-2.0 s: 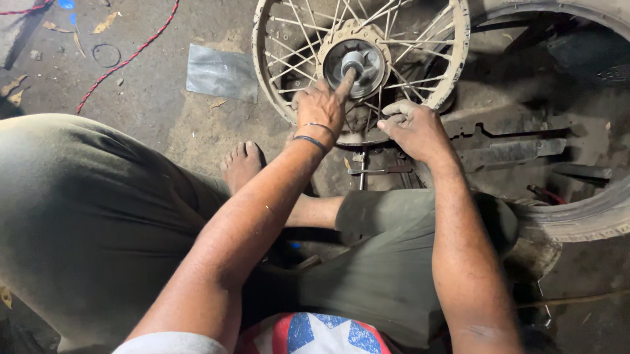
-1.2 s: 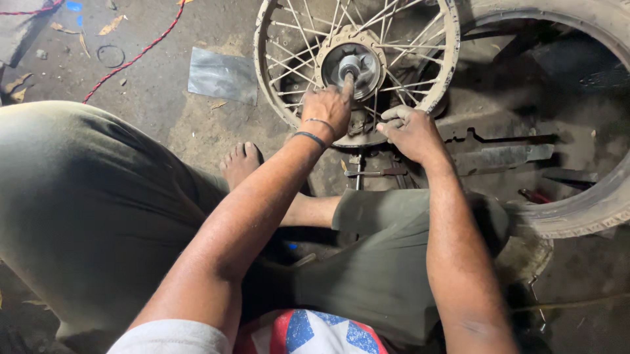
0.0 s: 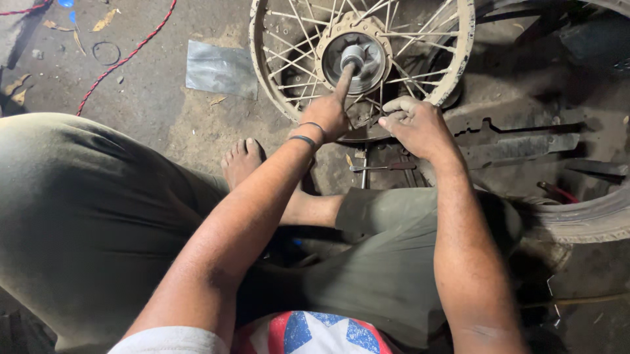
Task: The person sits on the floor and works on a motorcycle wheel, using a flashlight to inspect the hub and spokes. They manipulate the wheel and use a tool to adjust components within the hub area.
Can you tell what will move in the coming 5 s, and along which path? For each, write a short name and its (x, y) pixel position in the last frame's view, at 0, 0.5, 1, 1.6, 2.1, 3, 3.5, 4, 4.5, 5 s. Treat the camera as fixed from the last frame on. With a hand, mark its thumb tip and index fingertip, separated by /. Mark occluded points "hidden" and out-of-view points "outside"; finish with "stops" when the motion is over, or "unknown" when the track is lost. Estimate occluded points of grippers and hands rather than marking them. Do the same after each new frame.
left hand: (349, 111)/(349, 59) (377, 96)/(348, 69) (342, 98)/(347, 66) (366, 97)/(348, 64) (365, 111)/(354, 61) (372, 95)/(357, 62) (329, 94)/(346, 60) (371, 96)/(354, 67) (329, 103)/(347, 61) (357, 105)/(345, 62)

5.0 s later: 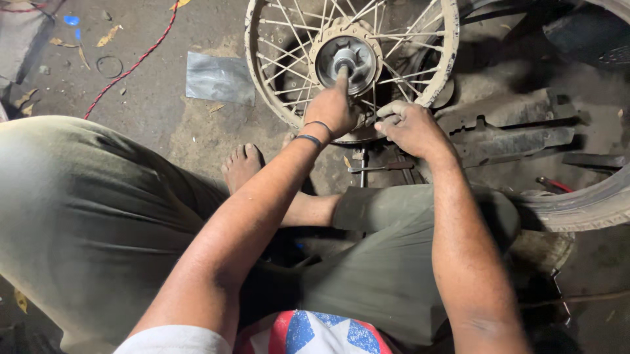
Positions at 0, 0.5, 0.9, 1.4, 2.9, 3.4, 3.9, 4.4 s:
left hand: (354, 106)/(342, 64) (350, 106)/(342, 56) (334, 105)/(343, 66) (370, 95)/(348, 69) (336, 105)/(341, 67) (359, 108)/(340, 62) (344, 107)/(340, 67) (352, 109)/(340, 64)

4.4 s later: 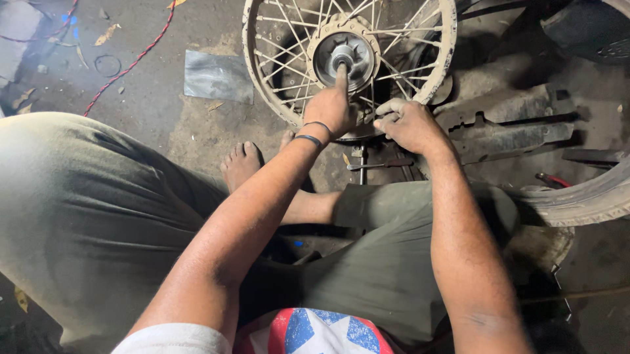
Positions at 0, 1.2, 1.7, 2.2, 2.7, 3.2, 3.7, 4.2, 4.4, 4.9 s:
left hand: (350, 106)/(338, 61) (334, 103)/(335, 58) (323, 108)/(343, 72) (322, 110)/(333, 66) (325, 108)/(341, 69) (362, 97)/(342, 64) (335, 98)/(339, 64) (340, 113)/(337, 64) (325, 114)/(334, 78) (353, 101)/(340, 61)

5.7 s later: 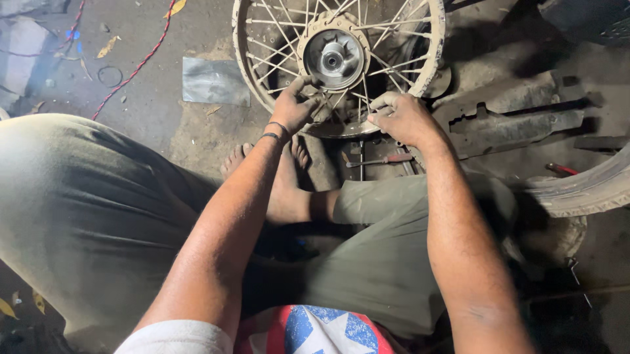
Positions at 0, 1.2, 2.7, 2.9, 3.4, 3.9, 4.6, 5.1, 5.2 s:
flat-blade screwdriver: hidden hidden (416, 174) (416, 174) (416, 174) hidden hidden (358, 98) (360, 104)
left hand: (317, 102)/(313, 87) (280, 149)/(273, 136) (271, 144)/(267, 132) (269, 143)/(265, 132) (266, 138)/(261, 125) (274, 92)/(274, 70) (295, 120)/(299, 103) (310, 105)/(312, 106) (308, 95)/(309, 98)
right hand: (374, 120)/(376, 109) (455, 195)/(456, 198) (380, 182)/(393, 183) (374, 183)/(379, 179) (385, 198)/(390, 189) (380, 187)/(385, 179) (457, 195)/(460, 191) (378, 109)/(380, 103) (368, 111)/(367, 99)

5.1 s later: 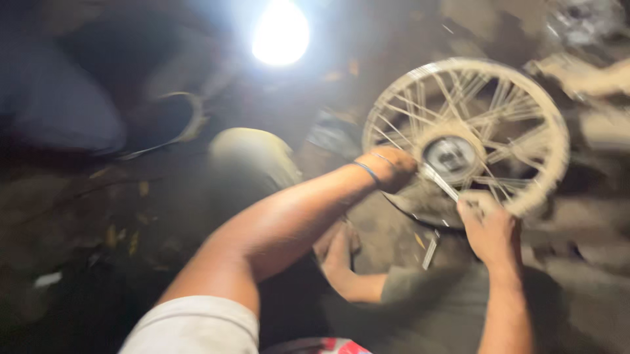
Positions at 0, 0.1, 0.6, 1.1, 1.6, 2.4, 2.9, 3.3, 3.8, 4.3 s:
flat-blade screwdriver: (448, 189) (448, 195) (447, 191) (442, 187) (446, 179) (436, 162) (435, 163) (441, 163) stops
left hand: (398, 176)/(398, 177) (399, 168)/(399, 170) (348, 111)/(332, 111) (349, 104)/(324, 112) (380, 143)/(379, 133) (372, 171)/(370, 167) (378, 169)/(380, 169) (382, 168)/(382, 167) (381, 171)/(384, 168) (370, 152)/(369, 149)
right hand: (462, 204)/(466, 199) (450, 202)/(453, 190) (461, 200)/(463, 192) (456, 194)/(457, 186) (452, 185)/(454, 176) (440, 183)/(443, 171) (437, 172)/(437, 165) (446, 178)/(445, 170) (450, 182)/(451, 171) (452, 180)/(453, 168)

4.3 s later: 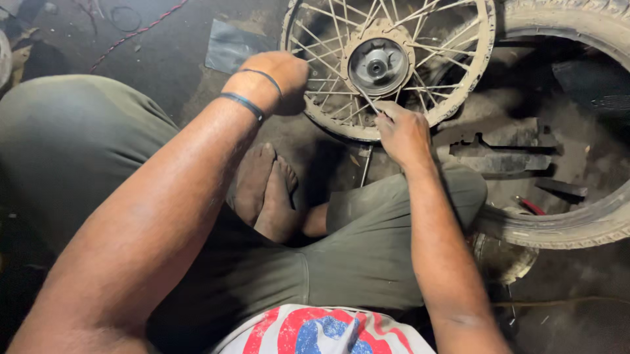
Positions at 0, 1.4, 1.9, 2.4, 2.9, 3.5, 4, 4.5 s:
flat-blade screwdriver: (374, 106) (363, 96) (364, 81) (389, 75) (380, 80) (387, 83) stops
left hand: (294, 95)/(292, 91) (297, 93)/(298, 91) (302, 93)/(302, 93) (308, 92)/(308, 91) (313, 94)/(314, 92) (316, 90)/(320, 86) (313, 96)/(316, 94) (314, 98)/(318, 94)
right hand: (380, 119)/(380, 105) (373, 109)/(370, 100) (374, 97)/(374, 92) (393, 96)/(395, 90) (373, 102)/(376, 101) (382, 99)/(374, 108) (384, 94)/(374, 106) (388, 88)/(381, 100)

